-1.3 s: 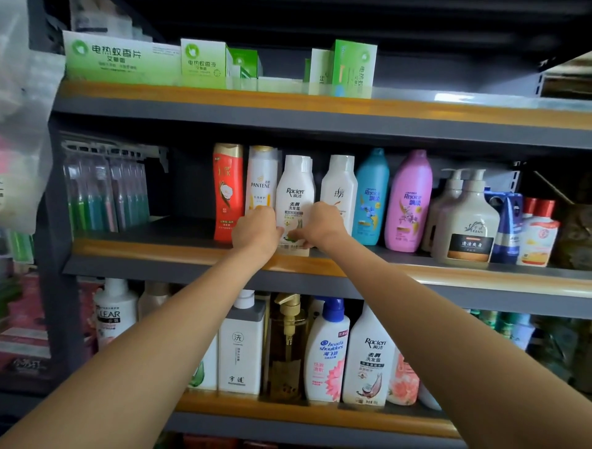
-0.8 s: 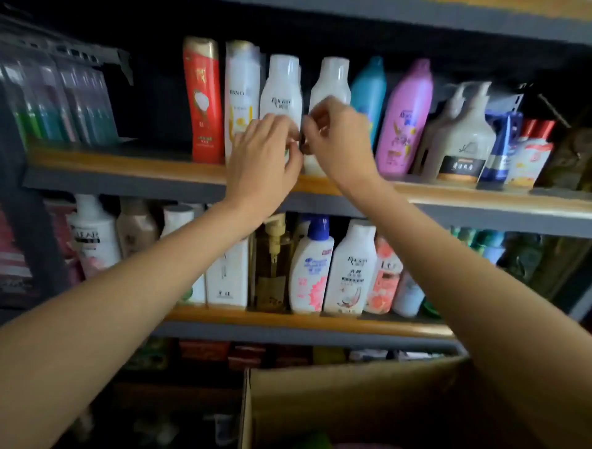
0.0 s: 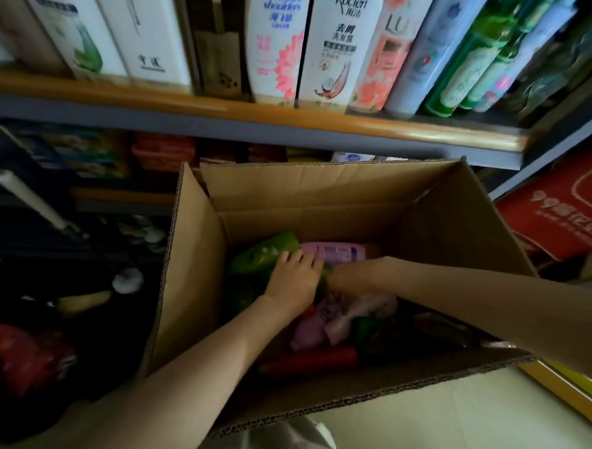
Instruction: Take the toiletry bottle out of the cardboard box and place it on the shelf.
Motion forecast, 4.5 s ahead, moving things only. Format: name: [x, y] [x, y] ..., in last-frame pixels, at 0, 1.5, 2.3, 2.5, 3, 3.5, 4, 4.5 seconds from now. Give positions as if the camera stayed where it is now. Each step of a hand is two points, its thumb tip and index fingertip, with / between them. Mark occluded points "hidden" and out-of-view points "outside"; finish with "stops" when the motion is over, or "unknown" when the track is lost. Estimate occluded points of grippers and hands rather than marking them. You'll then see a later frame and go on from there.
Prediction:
left hand: [307, 291]/[311, 271] outside unknown
right hand: [338, 311]/[337, 305] outside unknown

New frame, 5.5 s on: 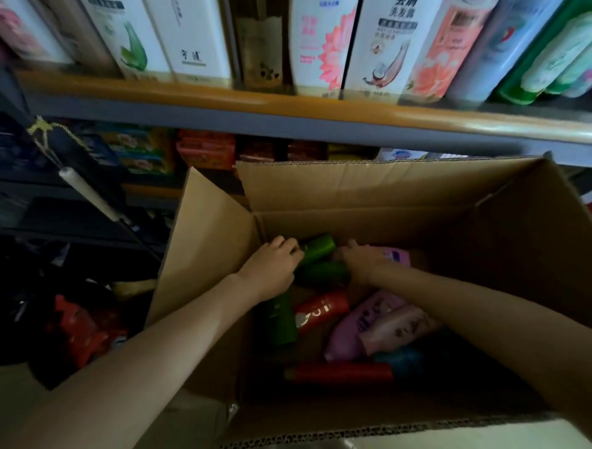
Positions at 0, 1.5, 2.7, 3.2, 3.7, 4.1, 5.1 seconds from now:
large lime green shampoo bottle: [324, 273] hidden outside outside stops

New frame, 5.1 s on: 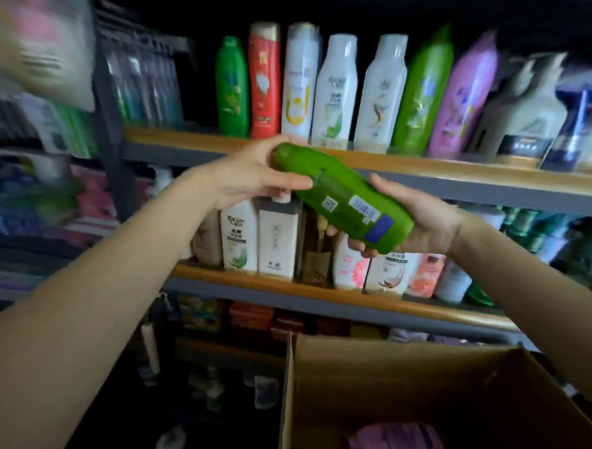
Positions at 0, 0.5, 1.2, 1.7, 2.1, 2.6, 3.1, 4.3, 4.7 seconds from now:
small lime green shampoo bottle: [342, 197] [272, 114] [223, 85] [230, 93] [230, 91] hidden hidden [228, 97] [228, 97]
pale pink shampoo bottle: outside outside outside outside outside outside outside [363, 197] [382, 136]
left hand: [311, 186]/[315, 155] [264, 108]/[274, 105] [218, 106]/[214, 87] [223, 117]/[216, 109] [210, 98]/[215, 85] [391, 325]/[400, 316] [364, 445]/[370, 436] [373, 187]/[374, 169] [371, 161]/[375, 129]
right hand: [374, 179]/[329, 208] [271, 111]/[265, 104] [211, 99]/[233, 82] [223, 120]/[247, 98] [237, 106]/[249, 91] [400, 330]/[402, 336] outside [364, 217]/[359, 198] [357, 181]/[371, 148]

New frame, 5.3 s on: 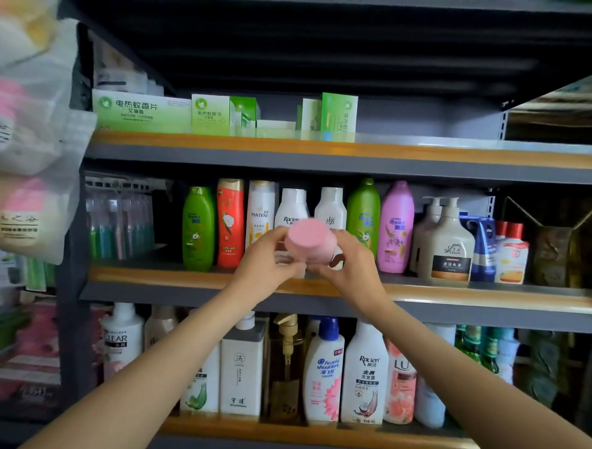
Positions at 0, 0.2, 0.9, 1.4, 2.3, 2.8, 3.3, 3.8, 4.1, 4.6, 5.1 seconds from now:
pale pink shampoo bottle: [310, 244] [330, 228] [331, 232] [329, 231] [330, 240] [330, 240] [329, 230] [323, 230] stops
left hand: [306, 263]/[303, 237] [303, 254]/[300, 233] [328, 271]/[315, 251] [324, 265]/[322, 244] [384, 398]/[389, 386] [348, 277]/[351, 264] [321, 259]/[315, 247] [323, 256]/[327, 244] [400, 408]/[397, 390] outside outside
right hand: [306, 266]/[313, 240] [318, 259]/[333, 233] [328, 260]/[343, 250] [325, 260]/[344, 245] [402, 387]/[402, 390] [364, 268]/[365, 262] [329, 260]/[341, 258] [349, 239]/[354, 237] [402, 381]/[399, 381] outside outside

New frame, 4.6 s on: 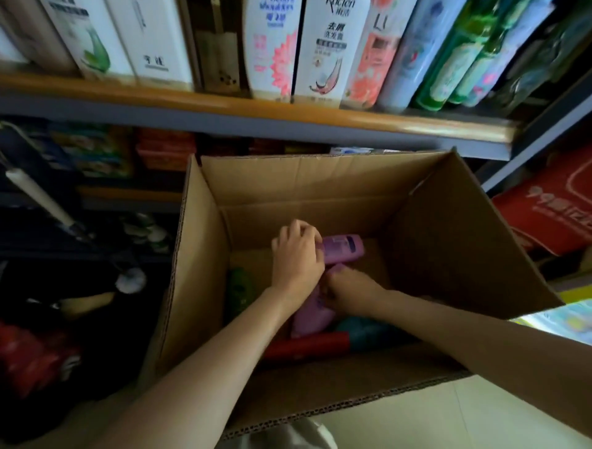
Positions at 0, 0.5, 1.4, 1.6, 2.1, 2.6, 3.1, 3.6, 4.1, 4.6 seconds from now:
red bottle with gold cap: [305, 346] [304, 342] hidden hidden hidden outside hidden hidden hidden hidden
red bottle with gold cap: [278, 283] [278, 283] [278, 283] [278, 283] [278, 283] [278, 283] [278, 283] [278, 283] [278, 283] [293, 251]
left hand: [316, 243]/[319, 233] [284, 294]/[282, 283] unknown
right hand: [320, 294]/[322, 287] [321, 338]/[310, 320] unknown

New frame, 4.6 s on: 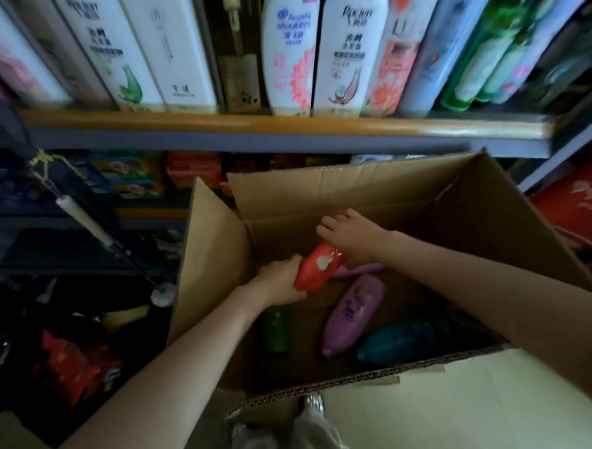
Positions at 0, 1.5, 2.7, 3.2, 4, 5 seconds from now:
red bottle with gold cap: [320, 267] outside hidden hidden hidden hidden
teal shampoo bottle: [402, 342] [402, 342] [402, 342] [402, 342] [402, 342] [361, 253]
left hand: [309, 294]/[303, 268] outside outside [395, 182]/[402, 159] [344, 325]/[337, 306] [361, 267]/[361, 224]
right hand: [340, 254]/[315, 223] outside outside [389, 187]/[383, 177] [362, 342]/[361, 339] [355, 208]/[351, 203]

